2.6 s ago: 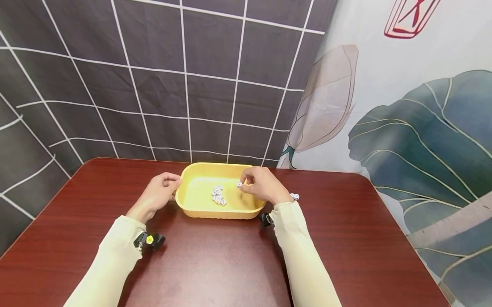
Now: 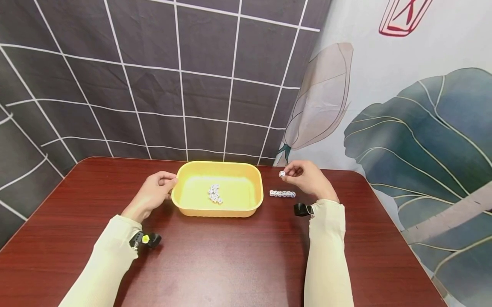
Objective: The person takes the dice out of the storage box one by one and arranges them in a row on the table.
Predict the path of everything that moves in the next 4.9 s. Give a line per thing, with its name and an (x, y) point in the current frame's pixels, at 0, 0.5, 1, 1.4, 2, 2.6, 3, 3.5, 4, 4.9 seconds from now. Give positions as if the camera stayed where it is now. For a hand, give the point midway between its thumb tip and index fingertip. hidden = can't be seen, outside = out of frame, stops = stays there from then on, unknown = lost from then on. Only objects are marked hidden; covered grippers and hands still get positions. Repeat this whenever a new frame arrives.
small white die: (282, 174) (292, 176) (300, 178) (301, 186) (298, 194) stops
right hand: (288, 178) (297, 179) (305, 182) (307, 189) (303, 198) (302, 195) (298, 188) (284, 181) (269, 178) (242, 182)

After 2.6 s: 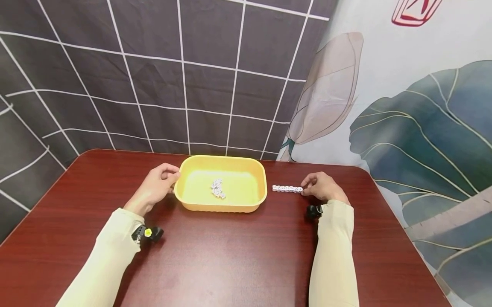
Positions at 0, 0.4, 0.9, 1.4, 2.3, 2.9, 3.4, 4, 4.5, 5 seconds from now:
right hand: (306, 191) (302, 184) (287, 176) (273, 173) (245, 177) (234, 189) (229, 199) (230, 199) (230, 198) (233, 194)

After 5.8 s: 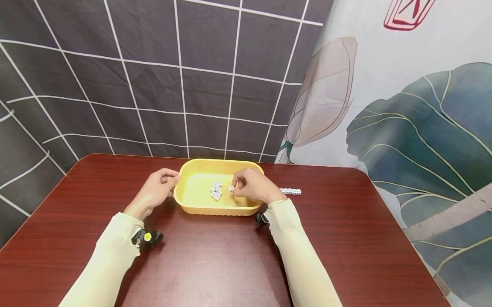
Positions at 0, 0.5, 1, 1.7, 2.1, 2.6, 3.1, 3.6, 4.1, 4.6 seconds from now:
small white die: (231, 188) (238, 184) (243, 182) (255, 179) (262, 177) (271, 177) (280, 175) (289, 175) (298, 178) (303, 182)
right hand: (237, 192) (243, 188) (248, 186) (260, 183) (267, 181) (277, 180) (286, 179) (295, 178) (305, 181) (310, 186)

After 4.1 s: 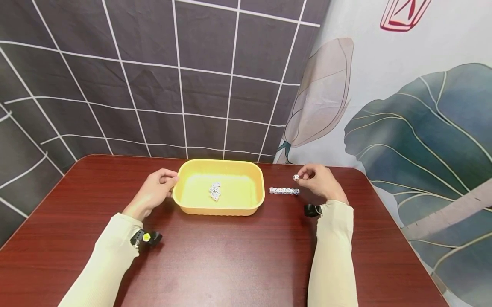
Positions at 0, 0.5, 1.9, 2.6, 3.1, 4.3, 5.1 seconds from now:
small white die: (296, 177) (302, 182) (301, 191) stops
right hand: (303, 181) (308, 186) (307, 194) (304, 185) (292, 178) (264, 174) (240, 179)

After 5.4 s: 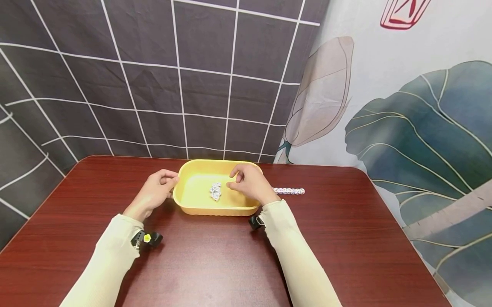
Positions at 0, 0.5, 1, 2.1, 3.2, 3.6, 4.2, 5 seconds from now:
small white die: (219, 194) (219, 194) (220, 196) (223, 193) (235, 183) (241, 181) (251, 177) (268, 174)
right hand: (232, 183) (225, 193) (225, 198) (228, 197) (240, 186) (246, 184) (257, 180) (273, 178)

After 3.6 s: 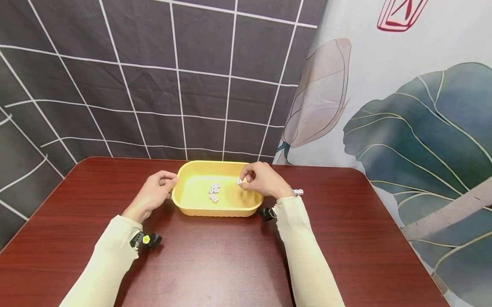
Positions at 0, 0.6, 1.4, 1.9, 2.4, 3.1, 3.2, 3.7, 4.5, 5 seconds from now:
small white die: (240, 182) (250, 177) (267, 175) (276, 174) (284, 174) (296, 176) (297, 177) (304, 182) (307, 191) (305, 192)
right hand: (245, 185) (255, 181) (271, 178) (282, 177) (290, 177) (302, 179) (304, 180) (309, 185) (312, 194) (310, 195)

